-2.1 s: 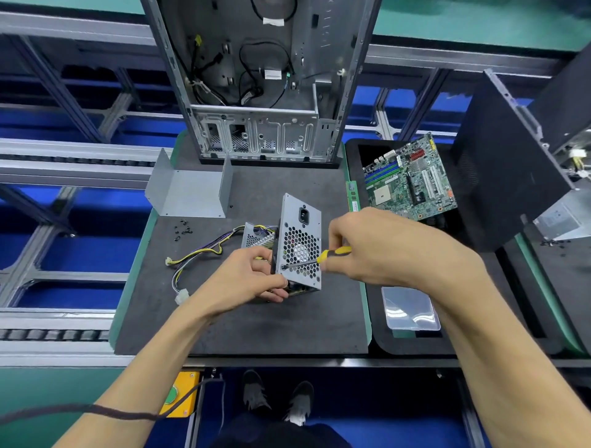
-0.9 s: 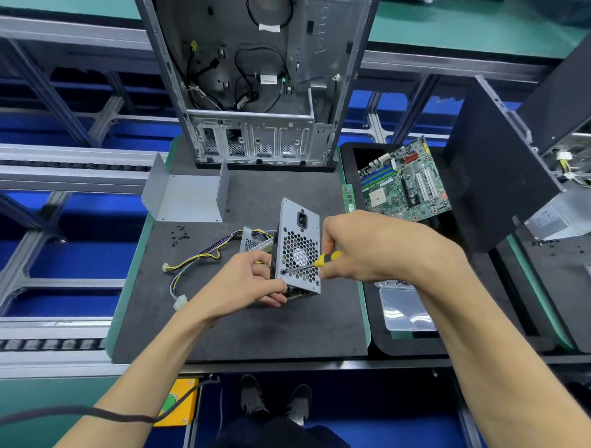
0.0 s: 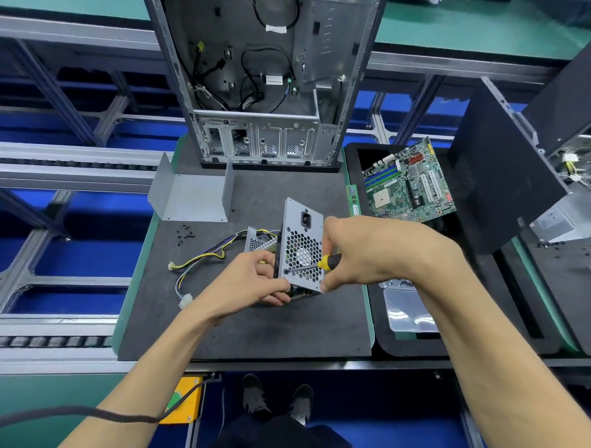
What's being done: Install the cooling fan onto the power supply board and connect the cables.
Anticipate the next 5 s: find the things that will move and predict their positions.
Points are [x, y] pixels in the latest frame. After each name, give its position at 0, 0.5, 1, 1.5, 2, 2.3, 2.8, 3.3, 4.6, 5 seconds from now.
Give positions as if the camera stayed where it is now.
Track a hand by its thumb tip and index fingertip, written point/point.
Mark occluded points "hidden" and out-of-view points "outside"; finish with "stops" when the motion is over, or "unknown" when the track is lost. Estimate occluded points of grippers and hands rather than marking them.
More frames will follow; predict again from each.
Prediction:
power supply unit with cables: [290, 255] [290, 256] [290, 255] [290, 255] [295, 256] [297, 257] [300, 261] [314, 278] [311, 286] [311, 286]
yellow and black screwdriver: [324, 263] [323, 260] [325, 263] [325, 261] [334, 262] [340, 267] [357, 230] [293, 207] [248, 199] [260, 202]
left hand: [285, 287]/[282, 276] [287, 287]/[283, 277] [286, 287]/[283, 276] [286, 287]/[283, 278] [296, 288]/[290, 280] [299, 290]/[290, 279] [344, 307]/[323, 288] [303, 272]/[294, 278] [179, 237]/[185, 233] [186, 246]/[191, 245]
right hand: [316, 283]/[332, 259] [312, 277]/[333, 259] [318, 282]/[336, 265] [304, 276]/[340, 265] [322, 273]/[347, 273] [336, 273]/[354, 274] [347, 234]/[362, 239] [288, 211]/[298, 213] [247, 204]/[250, 202] [259, 207]/[262, 205]

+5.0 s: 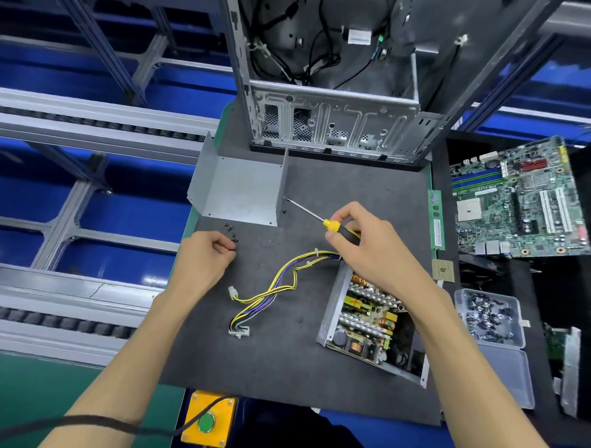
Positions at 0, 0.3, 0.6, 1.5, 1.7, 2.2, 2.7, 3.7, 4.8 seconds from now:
power supply unit with cables: [375, 321] [375, 321] [375, 321] [375, 321] [375, 321] [375, 321] [375, 321] [375, 321] [366, 301]
yellow and black screwdriver: [329, 224] [311, 231] [305, 233] [311, 244] [313, 245] [303, 245] [292, 274] [365, 309] [555, 359]
small black screw: hidden hidden hidden hidden hidden hidden [241, 264] [307, 286] [510, 304]
left hand: [228, 252]/[234, 251] [216, 250]/[222, 240] [234, 236]/[232, 235] [237, 243]/[240, 236] [238, 242]/[240, 231] [232, 245]/[230, 244] [240, 263]/[251, 259] [302, 285]/[308, 284] [431, 352]/[409, 334]
right hand: [326, 230]/[332, 229] [309, 238]/[314, 235] [302, 240]/[307, 235] [309, 250]/[314, 246] [310, 252]/[316, 247] [300, 251]/[305, 247] [292, 282]/[295, 276] [365, 321]/[370, 316] [543, 366]/[554, 369]

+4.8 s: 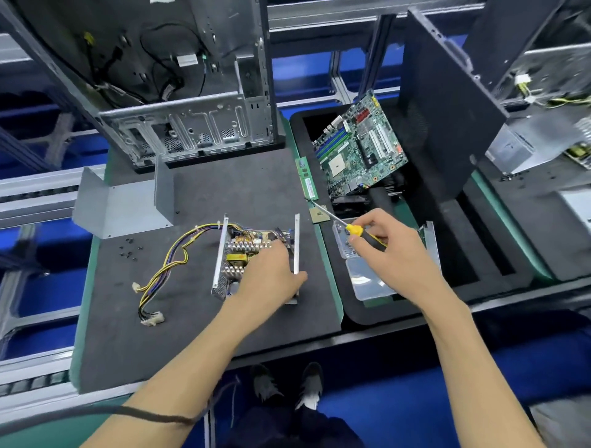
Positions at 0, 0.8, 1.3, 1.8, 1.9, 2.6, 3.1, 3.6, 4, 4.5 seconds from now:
power supply unit with cables: [257, 257] [224, 251] [224, 251] [224, 251] [224, 251] [228, 251] [234, 252] [229, 252] [234, 253] [239, 254]
yellow and black screwdriver: [352, 228] [301, 251] [295, 235] [287, 235] [287, 226] [287, 223] [294, 228] [291, 230] [297, 226] [304, 226]
small black screw: [311, 202] [251, 250] [253, 241] [249, 243] [248, 235] [252, 235] [260, 238] [257, 237] [262, 238] [268, 240]
left hand: [305, 271]/[282, 263] [212, 258]/[221, 243] [210, 256]/[220, 242] [209, 255]/[219, 240] [210, 255]/[219, 240] [215, 256]/[223, 241] [224, 256]/[233, 244] [220, 257]/[229, 248] [226, 257]/[236, 245] [232, 258]/[241, 246]
right hand: [349, 237]/[352, 235] [307, 256]/[308, 253] [299, 238]/[298, 235] [291, 237]/[292, 236] [291, 230]/[291, 227] [284, 214]/[303, 226] [285, 226]/[307, 230] [285, 232]/[307, 246] [295, 221]/[315, 235] [302, 226]/[321, 232]

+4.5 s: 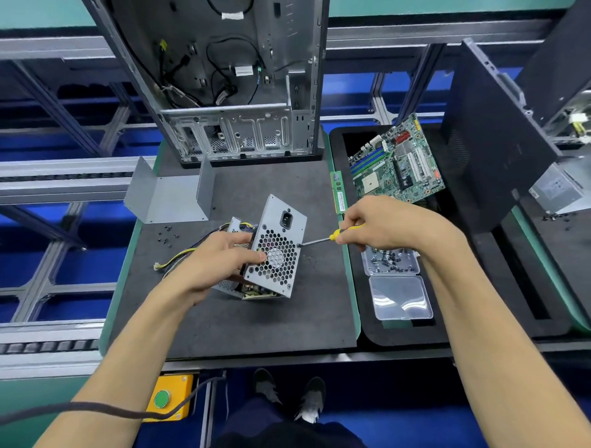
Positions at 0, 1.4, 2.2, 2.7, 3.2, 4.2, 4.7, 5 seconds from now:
power supply unit with cables: [268, 255] [274, 264] [276, 263] [269, 259] [268, 259] [270, 258] [275, 262] [276, 264]
yellow and black screwdriver: [335, 236] [339, 256] [337, 261] [338, 256] [338, 249] [340, 249] [343, 254] [343, 258]
small black screw: [299, 246] [304, 258] [305, 259] [299, 252] [298, 251] [301, 250] [304, 257] [306, 259]
left hand: [263, 258]/[272, 248] [271, 266]/[282, 255] [274, 268]/[284, 256] [266, 262]/[277, 252] [264, 263]/[275, 251] [267, 262]/[277, 250] [274, 269]/[284, 256] [276, 270]/[282, 255]
right hand: [333, 237]/[351, 245] [335, 250]/[349, 267] [335, 261]/[353, 274] [332, 257]/[349, 276] [335, 251]/[351, 260] [341, 259]/[352, 253] [338, 262]/[350, 259] [341, 262]/[353, 267]

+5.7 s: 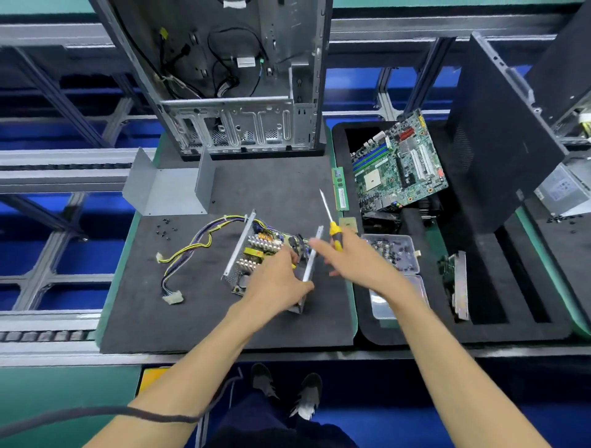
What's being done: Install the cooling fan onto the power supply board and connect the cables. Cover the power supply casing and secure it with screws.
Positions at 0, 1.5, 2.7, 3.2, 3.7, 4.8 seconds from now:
power supply unit with cables: [272, 259] [269, 271] stops
yellow and black screwdriver: [332, 224] hidden [251, 200] stops
U-shaped gray metal cover: [172, 189] [157, 170] [203, 115] [287, 215] [274, 212] [284, 249]
left hand: [311, 283]/[296, 262] [123, 189]/[131, 178] [143, 137]/[154, 134] [226, 193]/[232, 189] [232, 250]/[246, 257] [252, 289]/[260, 296]
right hand: [308, 238]/[325, 245] [204, 172]/[210, 174] [301, 124]/[278, 116] [282, 194]/[287, 201] [293, 191]/[291, 199] [276, 221]/[288, 222]

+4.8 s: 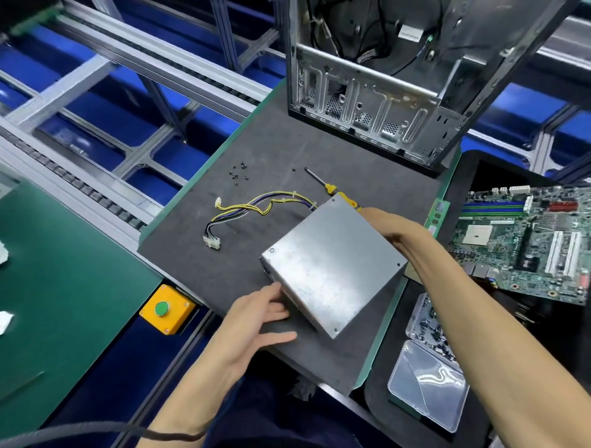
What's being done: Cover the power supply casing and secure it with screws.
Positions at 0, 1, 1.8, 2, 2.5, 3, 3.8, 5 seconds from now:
U-shaped gray metal cover: [333, 263] [332, 266] [337, 255] [336, 251] [333, 251] [335, 263] [332, 256] [324, 255]
left hand: [280, 282]/[285, 291] [301, 288]/[272, 267] [298, 274]/[286, 270] [294, 270]/[285, 272] [292, 272]/[284, 272] [299, 278]/[299, 277] [294, 271]/[290, 275] [284, 272]/[278, 273]
right hand: [342, 223]/[354, 232] [334, 194]/[330, 221] [336, 188]/[332, 215] [334, 183]/[332, 216] [328, 184]/[330, 215] [334, 194]/[334, 222] [331, 189]/[330, 218] [322, 191]/[323, 220]

